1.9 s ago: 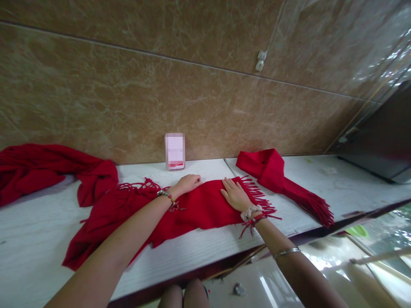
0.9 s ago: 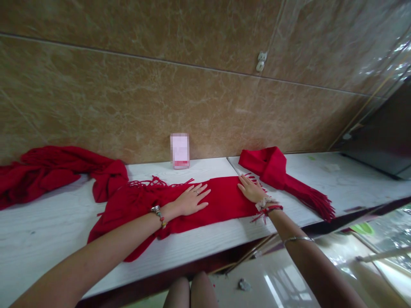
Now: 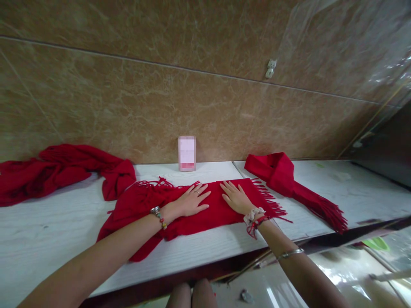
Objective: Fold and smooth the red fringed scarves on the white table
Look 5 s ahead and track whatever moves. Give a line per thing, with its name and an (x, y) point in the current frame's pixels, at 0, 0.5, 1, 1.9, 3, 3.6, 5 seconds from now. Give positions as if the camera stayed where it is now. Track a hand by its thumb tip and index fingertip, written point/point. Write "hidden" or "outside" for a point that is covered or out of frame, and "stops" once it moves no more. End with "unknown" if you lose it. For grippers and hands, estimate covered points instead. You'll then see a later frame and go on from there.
red fringed scarf: (189, 210) (182, 205) (176, 197) (181, 195) (180, 197) (179, 196) (175, 200)
left hand: (206, 207)/(209, 194) (137, 204)/(150, 193) unknown

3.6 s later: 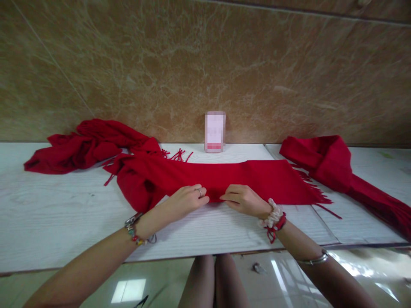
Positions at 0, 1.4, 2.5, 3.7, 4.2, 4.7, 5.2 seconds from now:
red fringed scarf: (209, 180) (202, 182) (200, 184) (196, 181) (198, 180) (199, 178) (199, 183)
left hand: (201, 199)/(202, 202) (192, 200)/(199, 200) (187, 200)/(195, 200) (173, 197)/(177, 196) (142, 186)/(153, 175) (69, 150)/(90, 136) (76, 172)/(94, 158)
right hand: (224, 200)/(218, 201) (198, 166)/(197, 165) (191, 166)/(187, 161) (194, 199)/(189, 182) (198, 200)/(185, 194) (199, 198)/(186, 197) (199, 202)/(183, 201)

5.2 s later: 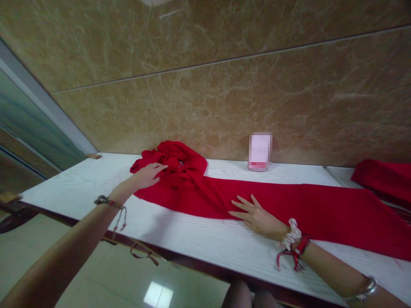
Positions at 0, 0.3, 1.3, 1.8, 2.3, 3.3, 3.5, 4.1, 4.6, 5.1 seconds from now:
red fringed scarf: (244, 199) (245, 198) (240, 200) (238, 198) (238, 200) (232, 197) (230, 199) (229, 201) (224, 200) (229, 200)
left hand: (158, 176)/(167, 167) (193, 176)/(203, 178) (135, 183)/(138, 185) (133, 165)/(133, 163) (191, 199)/(198, 190) (223, 212)/(222, 214) (223, 214)/(220, 218) (212, 237)/(228, 224) (205, 253)/(228, 224) (227, 231)/(237, 216)
right hand: (243, 219)/(228, 214) (242, 219)/(229, 212) (242, 219)/(229, 211) (242, 219)/(227, 212) (243, 220)/(229, 215) (243, 215)/(237, 215) (242, 217)/(237, 218) (241, 206)/(232, 204) (231, 190)/(224, 182) (250, 195)/(243, 184)

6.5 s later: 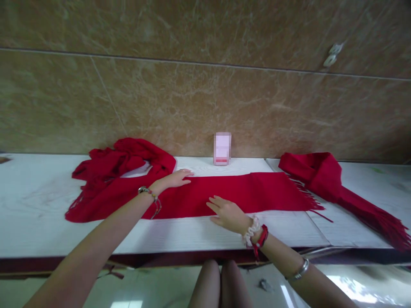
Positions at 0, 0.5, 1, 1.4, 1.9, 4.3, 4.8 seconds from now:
red fringed scarf: (199, 196) (201, 195) (206, 192) (217, 187) (262, 187) (243, 197) (241, 190)
left hand: (190, 182)/(194, 177) (204, 181)/(201, 180) (210, 173)/(205, 174) (226, 163)/(222, 164) (275, 151)/(275, 153) (259, 173)/(257, 167) (263, 207)/(281, 198)
right hand: (211, 214)/(206, 203) (207, 210)/(207, 212) (215, 209)/(210, 206) (234, 203)/(226, 200) (312, 189)/(296, 182) unknown

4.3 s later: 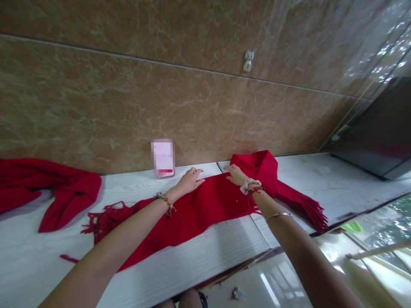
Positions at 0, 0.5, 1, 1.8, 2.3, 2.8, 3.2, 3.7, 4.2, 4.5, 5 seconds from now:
red fringed scarf: (189, 212) (185, 206) (187, 205) (183, 205) (182, 208) (180, 206) (179, 208) (179, 208) (178, 211) (176, 212) (180, 210)
left hand: (204, 181)/(204, 175) (207, 221)/(225, 207) (194, 207)/(216, 207) (195, 213)/(212, 214) (188, 224)/(215, 210) (208, 221)/(213, 204) (201, 219)/(205, 196) (200, 222)/(202, 198) (162, 225)/(169, 209) (137, 205)/(142, 194) (97, 200)/(111, 189)

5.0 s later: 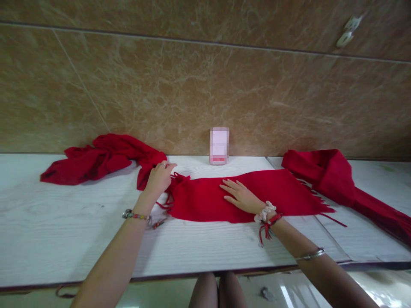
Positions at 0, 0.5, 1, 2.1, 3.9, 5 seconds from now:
red fringed scarf: (238, 197) (240, 195) (243, 190) (244, 190) (243, 197) (248, 198)
left hand: (171, 174)/(177, 167) (177, 177)/(185, 166) (212, 213)/(215, 191) (203, 185)/(209, 184) (149, 214)/(151, 218) (162, 219)/(165, 223)
right hand: (224, 197)/(218, 187) (224, 222)/(210, 202) (230, 194)/(224, 192) (228, 193)/(223, 188) (221, 214)/(210, 214) (216, 217)/(208, 216)

